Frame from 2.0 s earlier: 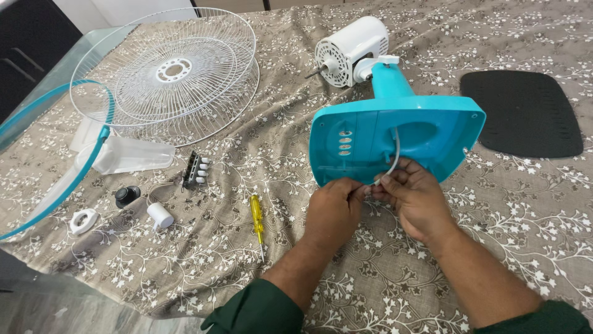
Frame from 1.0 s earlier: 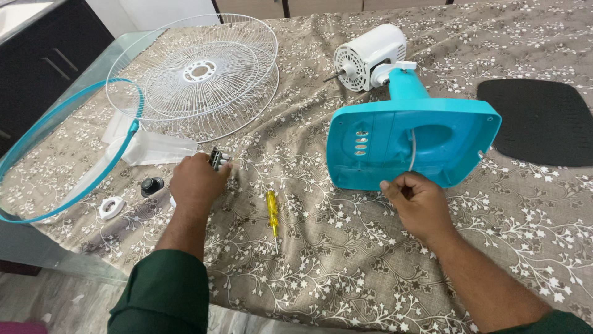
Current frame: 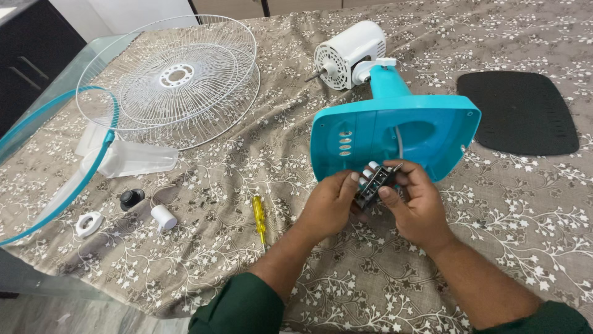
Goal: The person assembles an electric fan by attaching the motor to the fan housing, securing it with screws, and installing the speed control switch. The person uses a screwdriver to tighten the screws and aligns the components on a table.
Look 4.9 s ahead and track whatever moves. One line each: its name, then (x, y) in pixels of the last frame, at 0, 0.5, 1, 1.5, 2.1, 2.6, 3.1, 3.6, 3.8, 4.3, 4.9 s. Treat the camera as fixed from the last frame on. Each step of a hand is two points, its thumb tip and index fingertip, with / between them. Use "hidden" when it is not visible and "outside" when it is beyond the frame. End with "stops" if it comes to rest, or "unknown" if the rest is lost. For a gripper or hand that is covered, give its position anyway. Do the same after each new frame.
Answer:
black speed switch with white buttons: (373, 184) (362, 167) (345, 150) (344, 150) (344, 151) (346, 150) (344, 150) (346, 144) stops
left hand: (356, 178)/(360, 182) (354, 184)/(306, 137) (344, 177)/(316, 144) (340, 172)/(315, 146) (339, 170)/(315, 147) (339, 168)/(322, 148) (340, 168)/(319, 150) (348, 154)/(327, 139) (351, 152)/(337, 145) stops
right hand: (382, 189)/(384, 164) (367, 178)/(374, 158) (342, 152)/(354, 142) (342, 154)/(355, 143) (352, 163)/(355, 155) (353, 162)/(356, 160) (352, 163)/(354, 162) (350, 167)/(352, 164) (351, 167)/(355, 166) (350, 167)/(353, 165) (350, 173)/(354, 161)

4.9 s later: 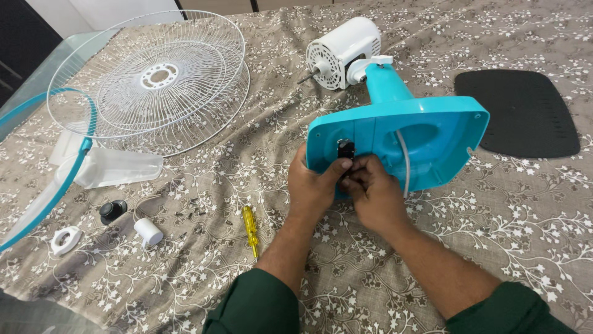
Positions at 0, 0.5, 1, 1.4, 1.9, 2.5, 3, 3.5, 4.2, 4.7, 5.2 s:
small metal screw: hidden hidden hidden hidden hidden hidden (259, 208) (268, 207) (262, 209) (341, 158) (342, 144)
left hand: (350, 160)/(333, 149) (346, 161)/(334, 152) (324, 173)/(295, 155) (247, 209)/(241, 209) (169, 222)/(168, 213) (189, 207)/(186, 194) (259, 209)/(248, 200) (169, 221)/(170, 214) (222, 223)/(220, 222) (281, 170)/(280, 165) (301, 171)/(301, 168)
right hand: (348, 180)/(353, 168) (345, 180)/(353, 169) (338, 186)/(366, 173) (303, 240)/(309, 233) (264, 226)/(269, 212) (261, 223)/(267, 211) (266, 212)/(264, 202) (274, 211)/(273, 203) (265, 213)/(268, 204) (340, 161)/(348, 155) (345, 146)/(352, 143)

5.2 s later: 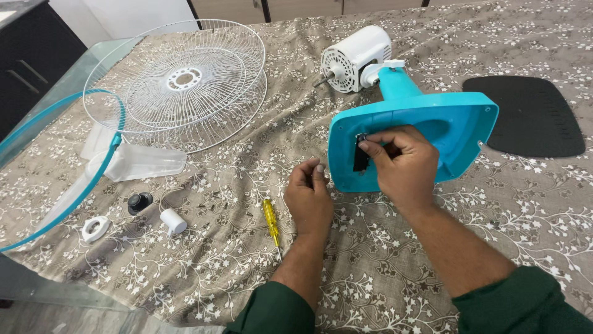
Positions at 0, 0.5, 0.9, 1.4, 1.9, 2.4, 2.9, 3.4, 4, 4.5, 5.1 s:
yellow screwdriver: (272, 225) (272, 225) (272, 225) (272, 225) (269, 226) (266, 228) (317, 197) (382, 176) (376, 192) (380, 191) (382, 187)
left hand: (319, 167)/(318, 165) (318, 167)/(318, 165) (323, 169)/(324, 164) (323, 169)/(324, 165) (316, 186)/(314, 184) (268, 215)/(255, 196) (305, 196)/(299, 181) (380, 225)/(357, 194) (362, 146)/(342, 115) (362, 145)/(344, 120) (362, 142)/(343, 122)
right hand: (362, 142)/(370, 140) (359, 140)/(365, 123) (359, 138)/(361, 132) (360, 144)/(365, 127) (361, 182)/(382, 169) (347, 221)/(353, 216) (357, 209)/(361, 211) (378, 173)/(359, 166) (370, 184)/(364, 180) (374, 178)/(364, 178) (385, 170)/(371, 175)

